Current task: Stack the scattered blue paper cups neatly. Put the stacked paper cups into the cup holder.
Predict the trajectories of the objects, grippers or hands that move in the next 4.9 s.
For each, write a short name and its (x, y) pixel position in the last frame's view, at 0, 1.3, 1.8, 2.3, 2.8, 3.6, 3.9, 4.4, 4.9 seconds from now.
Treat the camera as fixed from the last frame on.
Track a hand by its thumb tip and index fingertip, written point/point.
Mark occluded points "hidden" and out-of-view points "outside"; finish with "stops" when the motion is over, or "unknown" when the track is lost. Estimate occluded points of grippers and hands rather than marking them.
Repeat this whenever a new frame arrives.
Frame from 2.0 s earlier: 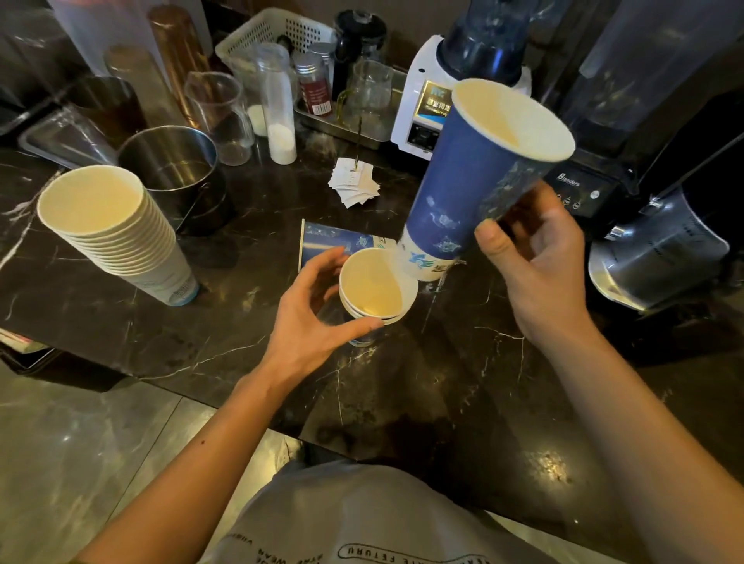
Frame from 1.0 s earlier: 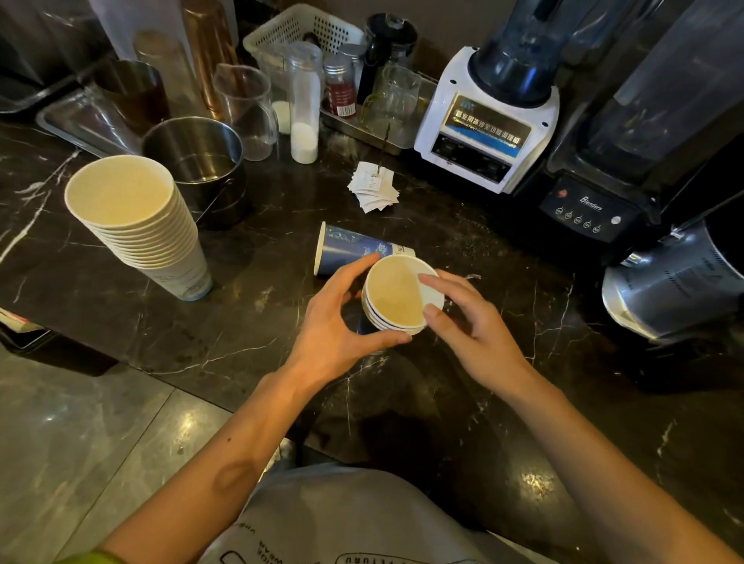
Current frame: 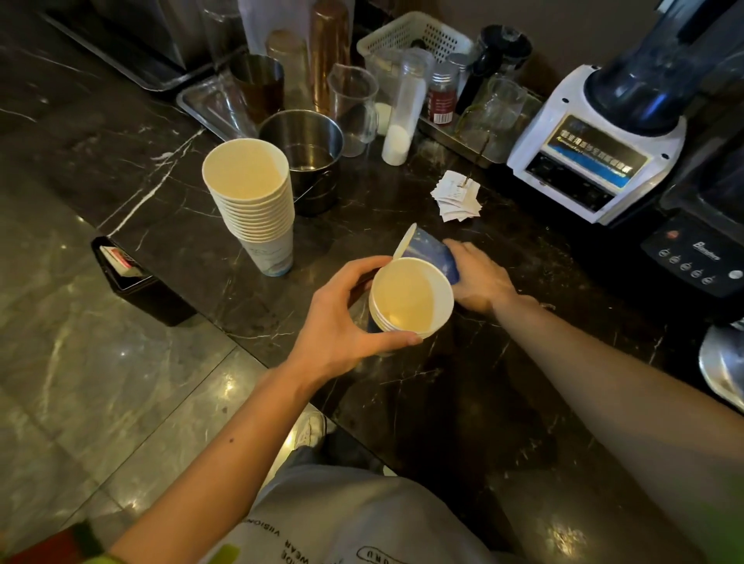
blue paper cup: (430, 254) (410, 295) hidden hidden hidden hidden hidden hidden hidden
stack of blue paper cups: (409, 301) (406, 307) (407, 306) (395, 292) (393, 275) (507, 351) outside hidden hidden
stack of white paper cups: (253, 207) (253, 207) (253, 207) (253, 207) (247, 203) (378, 250) (656, 501) outside hidden
left hand: (414, 339)/(390, 262) (415, 315)/(401, 261) (410, 318)/(395, 254) (293, 300)/(269, 274) (287, 255)/(231, 214) (395, 324)/(381, 256) (587, 553)/(599, 448) outside unknown
right hand: (431, 284)/(447, 234) (429, 335)/(431, 272) (403, 353)/(414, 292) (376, 338)/(399, 284) (364, 316)/(399, 275) (465, 383)/(530, 365) outside unknown

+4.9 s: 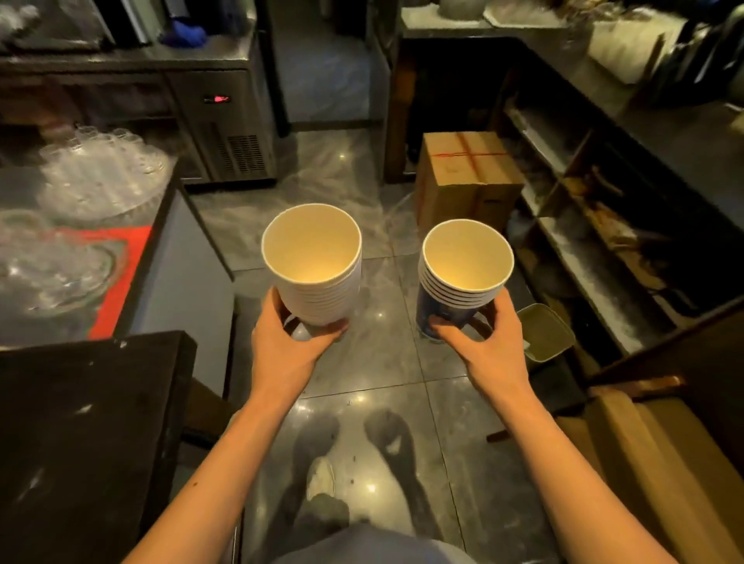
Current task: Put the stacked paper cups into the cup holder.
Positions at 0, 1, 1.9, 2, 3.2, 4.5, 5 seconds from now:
stack of blue paper cups: (462, 277) (541, 118) (587, 39) (598, 34) (708, 23) outside outside
stack of white paper cups: (314, 266) (473, 86) (545, 7) (558, 8) outside hidden hidden
left hand: (349, 325)/(302, 278) (475, 131)/(460, 105) (541, 34)/(542, 21) (551, 33)/(553, 24) outside unknown
right hand: (432, 322)/(468, 273) (515, 131)/(554, 118) (568, 36)/(602, 44) (577, 34)/(610, 43) (687, 24)/(718, 28) (726, 43)/outside (724, 53)/outside

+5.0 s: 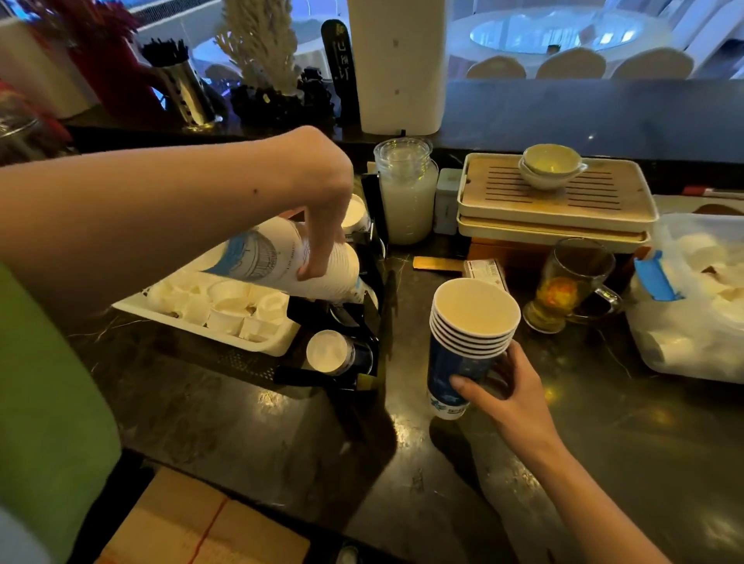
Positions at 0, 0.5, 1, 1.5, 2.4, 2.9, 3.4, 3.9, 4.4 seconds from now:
stack of blue paper cups: (468, 344) (477, 349) (459, 349) (434, 348) (321, 408) (286, 402) (327, 333) (316, 369) (319, 369)
stack of white paper cups: hidden (324, 286) (339, 281) (337, 276) (303, 281) stops
right hand: (454, 386)/(484, 331) (462, 390)/(488, 335) (446, 392)/(470, 337) (420, 392)/(444, 333) (325, 386)/(352, 303) (311, 357)/(290, 336) (341, 310)/(335, 318) (323, 352)/(324, 345) (330, 390)/(326, 346)

